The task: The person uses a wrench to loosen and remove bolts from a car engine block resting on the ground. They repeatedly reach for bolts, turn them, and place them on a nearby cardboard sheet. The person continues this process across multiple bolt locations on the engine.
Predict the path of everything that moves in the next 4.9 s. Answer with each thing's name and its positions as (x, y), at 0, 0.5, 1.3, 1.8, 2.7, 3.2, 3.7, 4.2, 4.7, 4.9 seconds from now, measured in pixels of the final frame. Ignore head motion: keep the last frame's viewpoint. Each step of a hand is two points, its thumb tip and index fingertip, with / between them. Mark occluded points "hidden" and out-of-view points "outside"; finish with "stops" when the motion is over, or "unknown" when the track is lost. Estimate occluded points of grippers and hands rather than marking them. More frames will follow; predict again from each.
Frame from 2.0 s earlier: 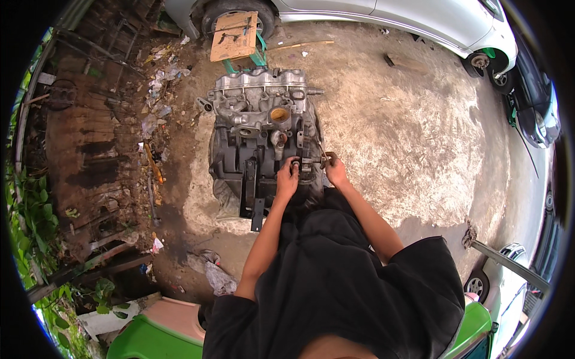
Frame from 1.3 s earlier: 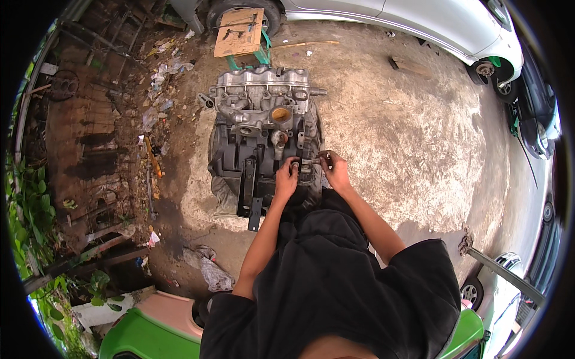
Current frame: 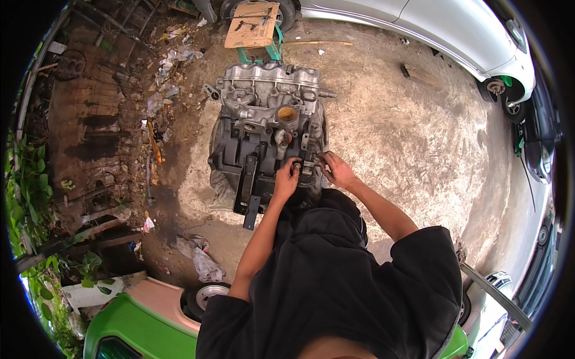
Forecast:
metal wrench: (318, 162) (320, 160) (321, 150) (322, 158) (324, 158) (322, 158) (331, 135) (331, 153) (322, 158) (319, 160)
left hand: (298, 165)/(299, 160) (302, 171)/(304, 159) (301, 173)/(305, 147) stops
right hand: (321, 166)/(320, 156) (320, 161)/(318, 153) (316, 142)/(316, 144) (320, 147)/(320, 150) (323, 158)/(322, 154) (323, 162)/(321, 155) (324, 142)/(326, 146) (325, 157)/(325, 152) (322, 165)/(320, 158) (318, 166)/(318, 158)

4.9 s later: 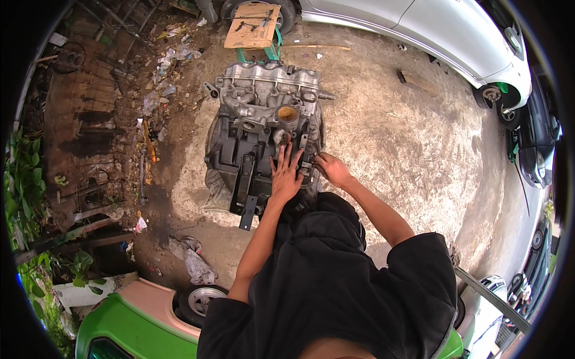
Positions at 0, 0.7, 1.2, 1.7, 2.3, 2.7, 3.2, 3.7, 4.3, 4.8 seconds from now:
metal wrench: (316, 162) (310, 156) (317, 149) (324, 144) (335, 146) (333, 151) (322, 154) (321, 159) (316, 160) (322, 153)
right hand: (315, 167)/(315, 160) (311, 160)/(314, 158) (317, 156)/(319, 151) (327, 152)/(328, 148) (344, 137)/(341, 140) (334, 146)/(332, 150) (319, 152)/(317, 157) (322, 162)/(322, 157) (315, 163)/(315, 156) (318, 153)/(321, 148)

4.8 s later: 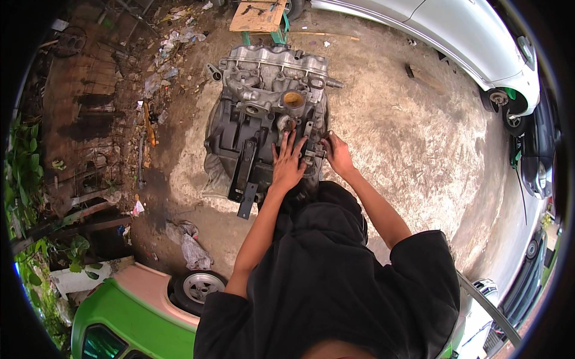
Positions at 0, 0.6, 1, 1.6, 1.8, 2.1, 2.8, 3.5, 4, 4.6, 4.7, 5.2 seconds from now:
metal wrench: (326, 142) (324, 143) (324, 147) (338, 140) (330, 148) (324, 148) (321, 145) (336, 131) (324, 151) (320, 152) (322, 149) (325, 134)
right hand: (323, 142)/(326, 137) (320, 144)/(321, 132) (321, 140)/(321, 140) (333, 143)/(335, 141) (326, 150)/(328, 144) (322, 154)/(322, 145) (321, 149)/(319, 141) (336, 127)/(335, 132) (325, 153)/(323, 146) (320, 157)/(317, 148) (320, 155)/(318, 147) (322, 129)/(323, 130)

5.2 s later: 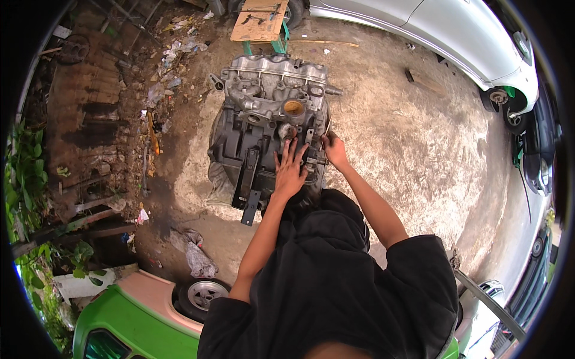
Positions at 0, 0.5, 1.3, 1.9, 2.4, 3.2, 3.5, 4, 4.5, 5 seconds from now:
metal wrench: (326, 141) (342, 140) (325, 158) (327, 157) (326, 159) (326, 154) (326, 157) (326, 142) (347, 131) (327, 159)
right hand: (324, 136)/(324, 137) (339, 133)/(337, 138) (325, 171)/(322, 155) (325, 170)/(326, 152) (326, 167)/(324, 152) (323, 167)/(324, 149) (328, 166)/(323, 151) (325, 138)/(325, 139) (339, 135)/(339, 138) (326, 167)/(323, 156)

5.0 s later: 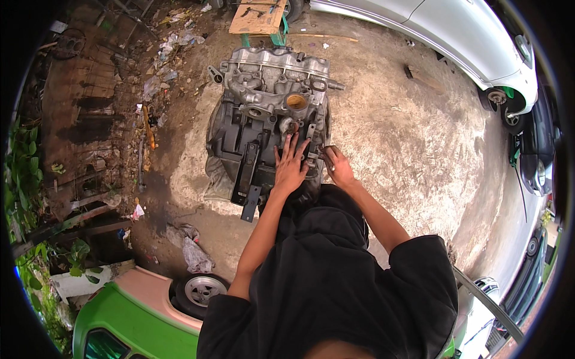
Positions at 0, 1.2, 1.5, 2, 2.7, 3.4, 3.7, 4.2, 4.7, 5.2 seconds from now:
metal wrench: (327, 153) (325, 150) (328, 139) (345, 128) (327, 151) (324, 149) (325, 141) (341, 137) (326, 152) (329, 136)
right hand: (326, 162)/(324, 150) (323, 165)/(322, 147) (324, 140)/(324, 137) (336, 132)/(338, 134) (325, 158)/(325, 146) (324, 158)/(321, 147) (322, 142)/(323, 139) (336, 133)/(336, 134) (325, 154)/(324, 148) (324, 144)/(326, 131)

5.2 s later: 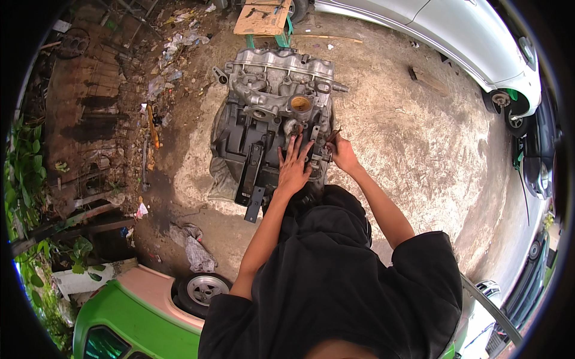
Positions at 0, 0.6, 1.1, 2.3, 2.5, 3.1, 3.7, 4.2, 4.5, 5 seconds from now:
metal wrench: (333, 138) (328, 150) (342, 130) (329, 145) (337, 141) (334, 139) (329, 143) (331, 147) (343, 131) (333, 138)
right hand: (328, 146)/(331, 133) (327, 143)/(325, 143) (335, 138)/(336, 137) (325, 140)/(323, 142) (333, 137)/(332, 138) (329, 143)/(331, 140) (325, 146)/(327, 138) (329, 140)/(327, 142) (334, 136)/(334, 138) (328, 144)/(331, 139)

